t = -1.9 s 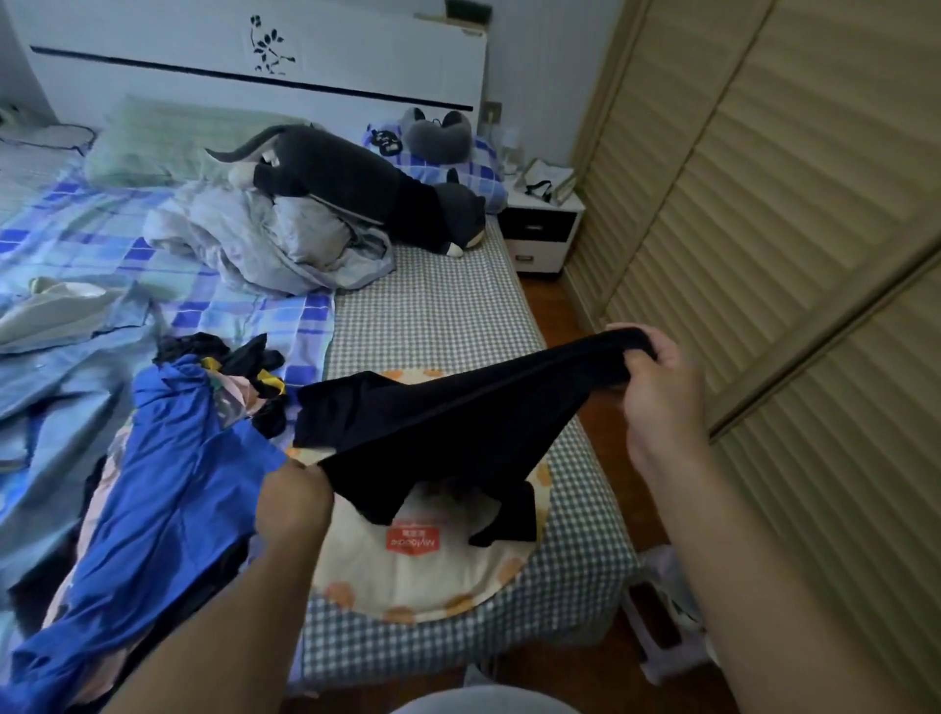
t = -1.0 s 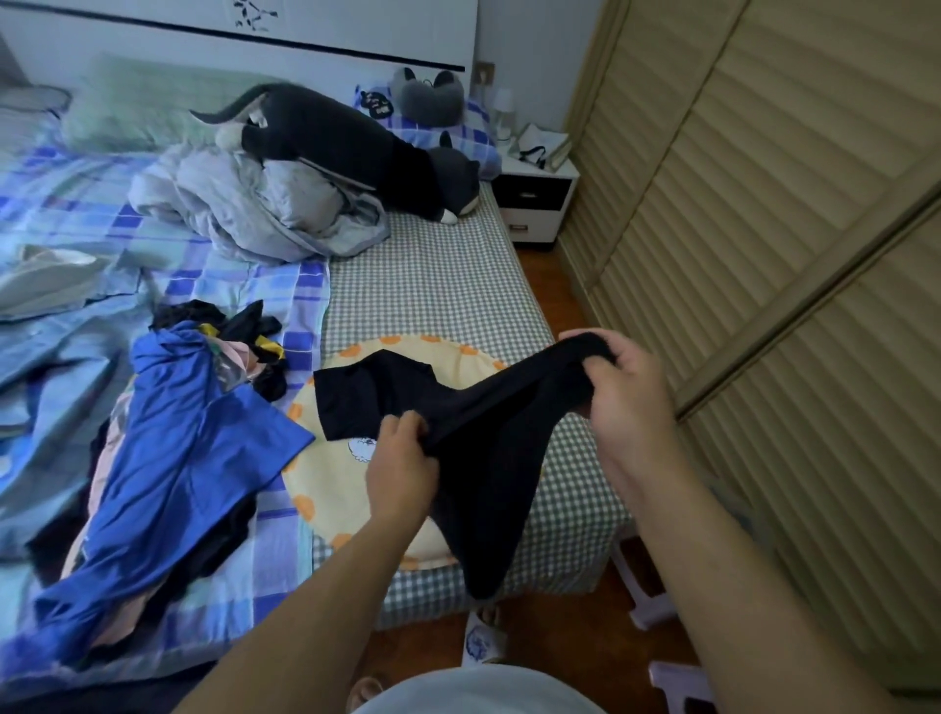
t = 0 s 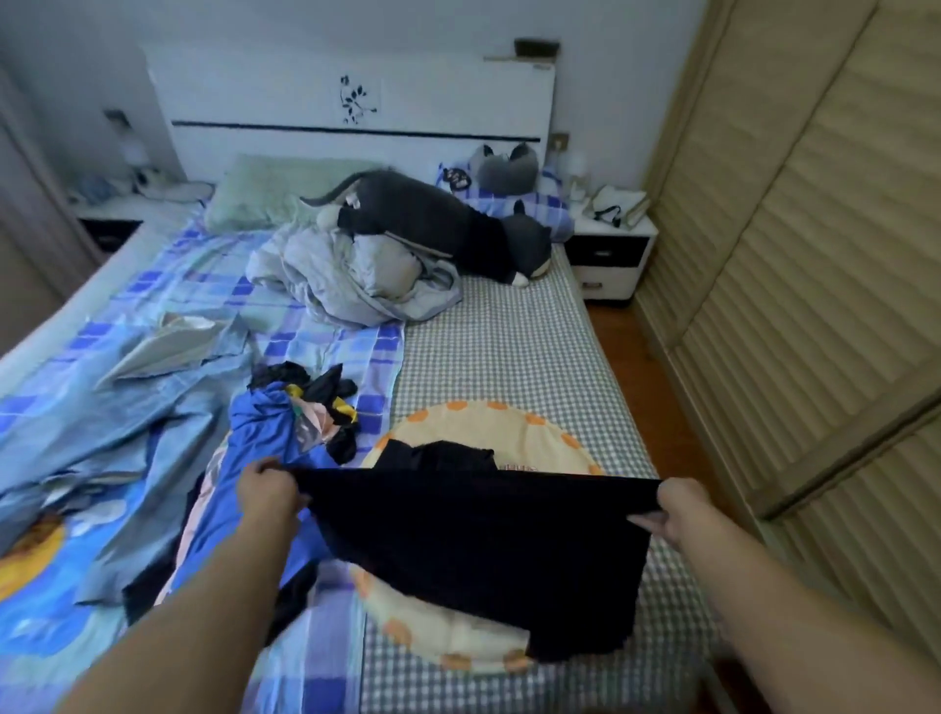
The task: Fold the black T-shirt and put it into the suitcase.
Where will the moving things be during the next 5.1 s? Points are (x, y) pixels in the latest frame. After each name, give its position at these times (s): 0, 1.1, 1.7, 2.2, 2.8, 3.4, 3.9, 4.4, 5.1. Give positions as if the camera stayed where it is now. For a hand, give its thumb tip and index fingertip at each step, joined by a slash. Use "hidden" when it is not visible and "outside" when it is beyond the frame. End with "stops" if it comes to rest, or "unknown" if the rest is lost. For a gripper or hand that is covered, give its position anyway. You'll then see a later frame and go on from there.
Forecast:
black T-shirt: (485, 530) (460, 443) (468, 490) (489, 491) (495, 456) (475, 497) (468, 506) (498, 503) (467, 509)
left hand: (288, 484)/(292, 457) (287, 527)/(309, 510) (287, 647)/(303, 629) (484, 476)/(482, 472) (534, 411)/(526, 395) (547, 506)/(555, 503) (629, 579)/(592, 572) (629, 654)/(626, 637) (481, 666)/(482, 649)
right hand: (657, 501)/(650, 490) (630, 526)/(611, 507) (651, 634)/(631, 620) (608, 441)/(610, 437) (613, 431)/(612, 435) (598, 431)/(599, 433) (617, 429)/(616, 423) (609, 435)/(605, 440) (503, 369)/(497, 372)

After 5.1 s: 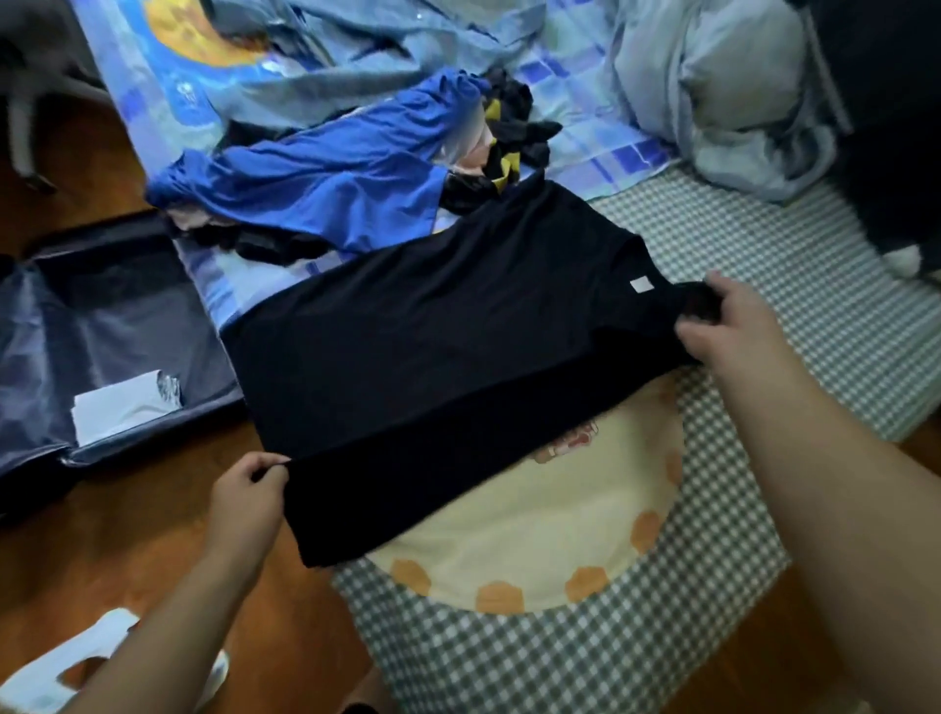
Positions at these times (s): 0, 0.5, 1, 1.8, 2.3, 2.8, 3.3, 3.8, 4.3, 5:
black T-shirt: (448, 361) (449, 361) (458, 353) (475, 403) (469, 400) (494, 377) (512, 386) (476, 380) (485, 391) (477, 400)
left hand: (281, 476)/(296, 467) (305, 486)/(302, 506) (308, 525)/(311, 554) (290, 505)/(283, 521) (400, 465)/(399, 440) (593, 338)/(577, 304) (554, 276)/(526, 246) (541, 479)/(546, 470) (535, 464)/(518, 430) (525, 310)/(505, 308)
right hand: (696, 284)/(684, 281) (651, 403)/(666, 395) (611, 369)/(622, 370) (561, 400)/(553, 396) (609, 373)/(609, 355) (652, 379)/(655, 366) (663, 302)/(666, 297) (680, 370)/(680, 363) (674, 350)/(683, 322) (572, 280)/(575, 273)

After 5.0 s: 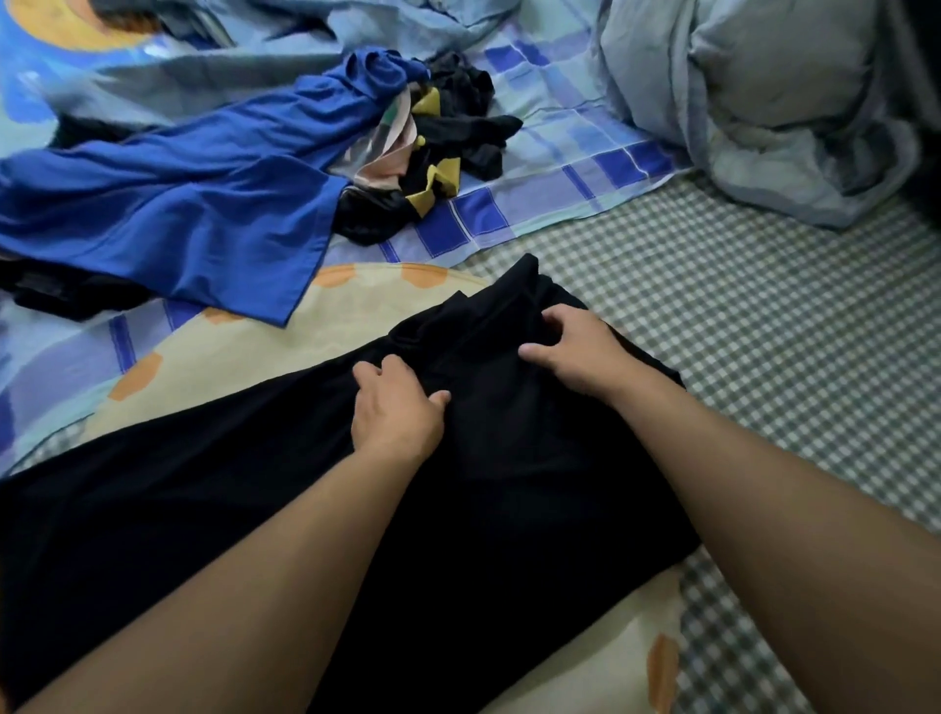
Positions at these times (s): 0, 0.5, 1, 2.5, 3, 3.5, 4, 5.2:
black T-shirt: (368, 523) (362, 526) (351, 526) (368, 558) (334, 595) (316, 563) (369, 627) (399, 627)
left hand: (443, 388)/(412, 385) (495, 640)/(524, 563) (447, 471)/(445, 476) (252, 509)/(278, 438) (66, 524)/(48, 471) (8, 500)/outside outside (44, 710)/(37, 640)
right hand: (518, 344)/(527, 331) (713, 561)/(664, 562) (620, 400)/(621, 379) (519, 587)/(498, 487) (533, 486)/(503, 451) (474, 289)/(454, 258) (680, 542)/(644, 533) (526, 506)/(544, 451)

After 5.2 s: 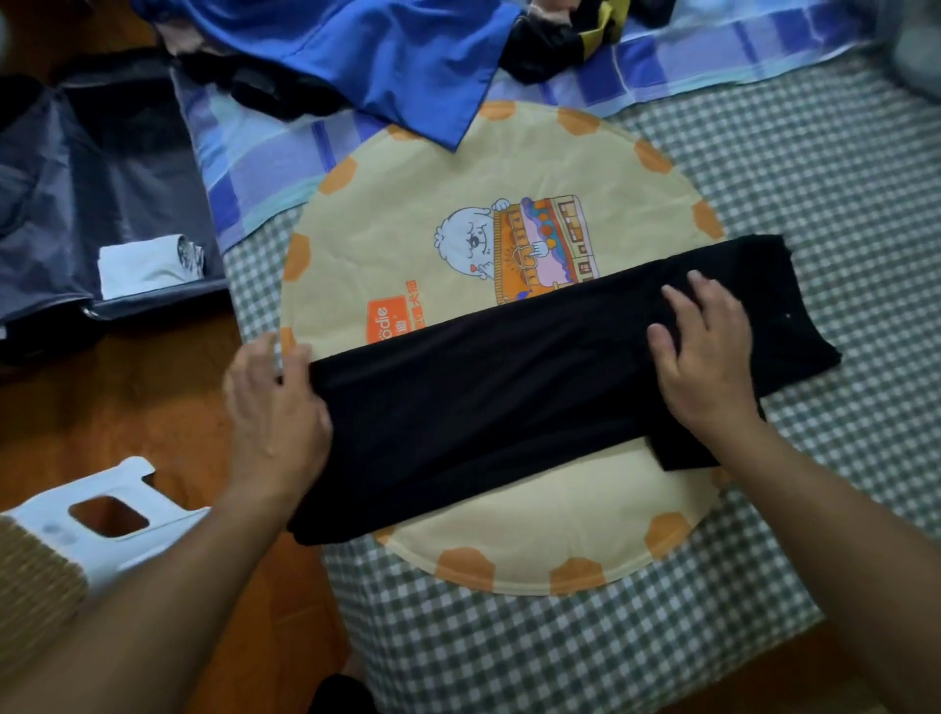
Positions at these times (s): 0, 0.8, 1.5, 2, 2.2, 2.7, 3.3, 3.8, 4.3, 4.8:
black T-shirt: (544, 390) (528, 387) (535, 375) (544, 365) (541, 366) (548, 365) (537, 373) (535, 370) stops
left hand: (305, 394)/(294, 352) (623, 346)/(615, 300) (573, 353)/(567, 302) (575, 352)/(565, 304) (573, 352)/(567, 302) (576, 351)/(568, 302) (576, 353)/(568, 303) (576, 352)/(565, 304) (663, 411)/(675, 377) (649, 430)/(670, 389)
right hand: (653, 325)/(671, 290) (786, 346)/(776, 346) (740, 284)/(743, 324) (783, 310)/(784, 313) (756, 286)/(753, 303) (716, 355)/(715, 359) (732, 276)/(691, 300) (778, 290)/(792, 285) (770, 232)/(771, 249) (775, 209)/(766, 227)

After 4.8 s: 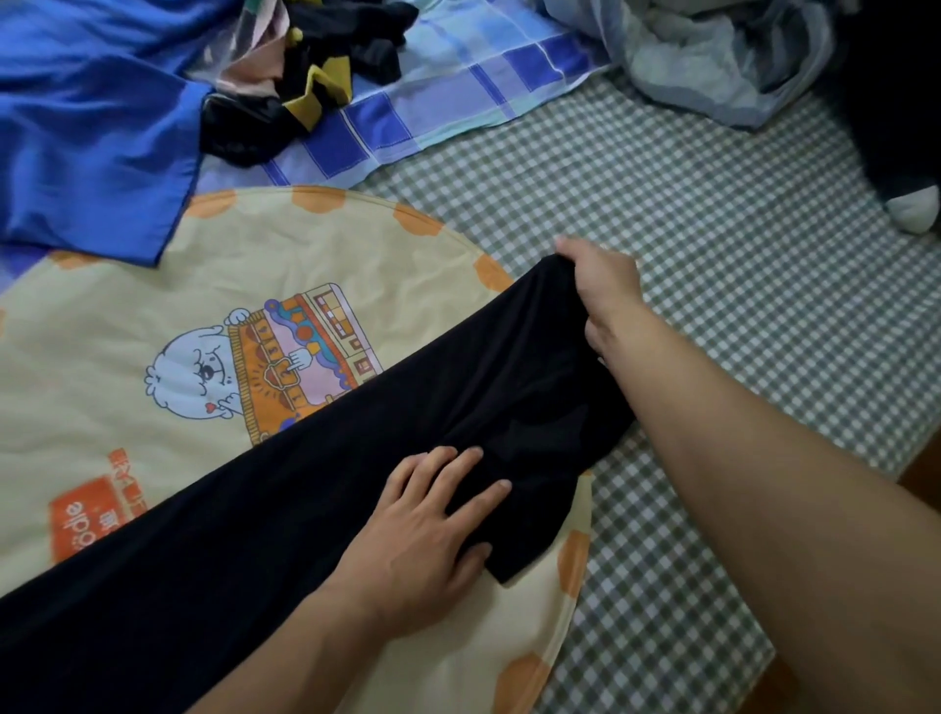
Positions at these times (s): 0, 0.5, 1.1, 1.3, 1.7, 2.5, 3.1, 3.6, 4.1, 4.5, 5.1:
black T-shirt: (316, 508) (318, 502) (314, 529) (309, 523) (307, 525) (297, 537) (325, 507) (316, 515) (326, 509) (326, 507) (329, 515)
left hand: (479, 548)/(497, 483) (487, 577)/(498, 488) (454, 568)/(483, 530) (469, 575)/(498, 548) (471, 585)/(505, 559) (402, 483)/(417, 494) (520, 471)/(514, 402) (468, 523)/(468, 457) (466, 524)/(464, 457) (465, 526)/(465, 459) (467, 526)/(471, 465)
right hand: (550, 251)/(551, 270) (601, 267)/(595, 256) (618, 430)/(618, 409) (604, 442)/(570, 449) (616, 485)/(604, 463) (543, 374)/(552, 379) (532, 335)/(552, 293) (555, 277)/(543, 273) (587, 279)/(567, 269) (538, 265)/(551, 279) (554, 301)/(588, 310)

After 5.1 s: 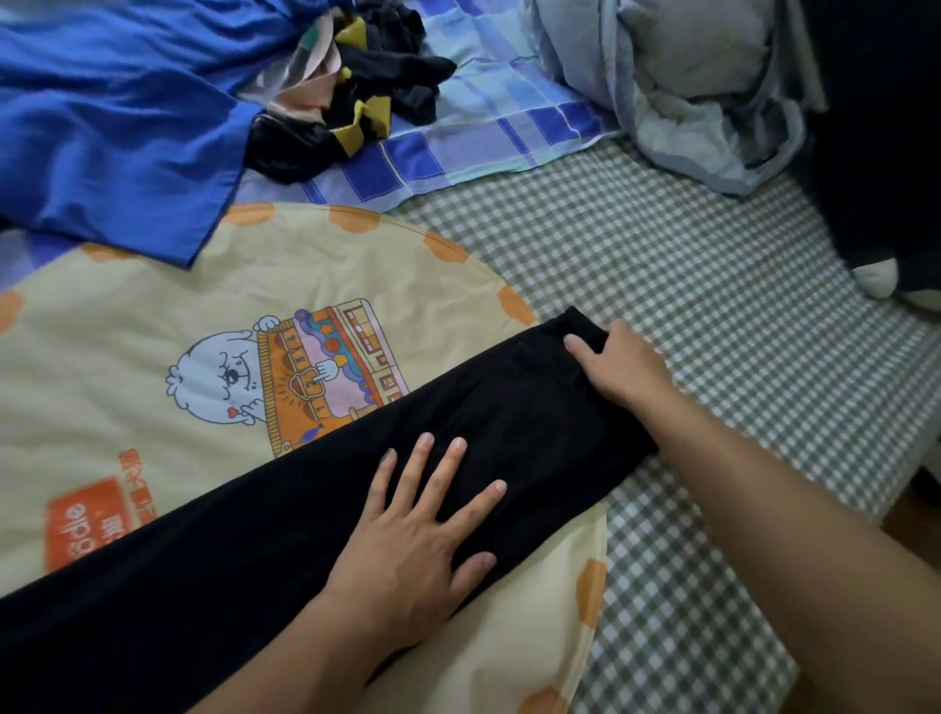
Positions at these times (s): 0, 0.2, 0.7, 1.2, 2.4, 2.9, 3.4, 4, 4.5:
black T-shirt: (338, 537) (321, 526) (196, 648) (262, 613) (276, 593) (335, 550) (338, 562) (335, 563) (321, 552)
left hand: (488, 550)/(490, 488) (490, 554)/(505, 471) outside/(97, 693) outside (203, 605)/(190, 582) (309, 680)/(314, 584) (204, 501)/(209, 479) (207, 696)/(218, 594) (287, 679)/(292, 575)
right hand: (570, 334)/(599, 345) (606, 311)/(610, 339) (354, 528)/(382, 513) (346, 475)/(380, 403) (381, 648)/(402, 584) (467, 450)/(523, 394) (299, 652)/(342, 621) (447, 507)/(452, 437) (348, 537)/(395, 461)

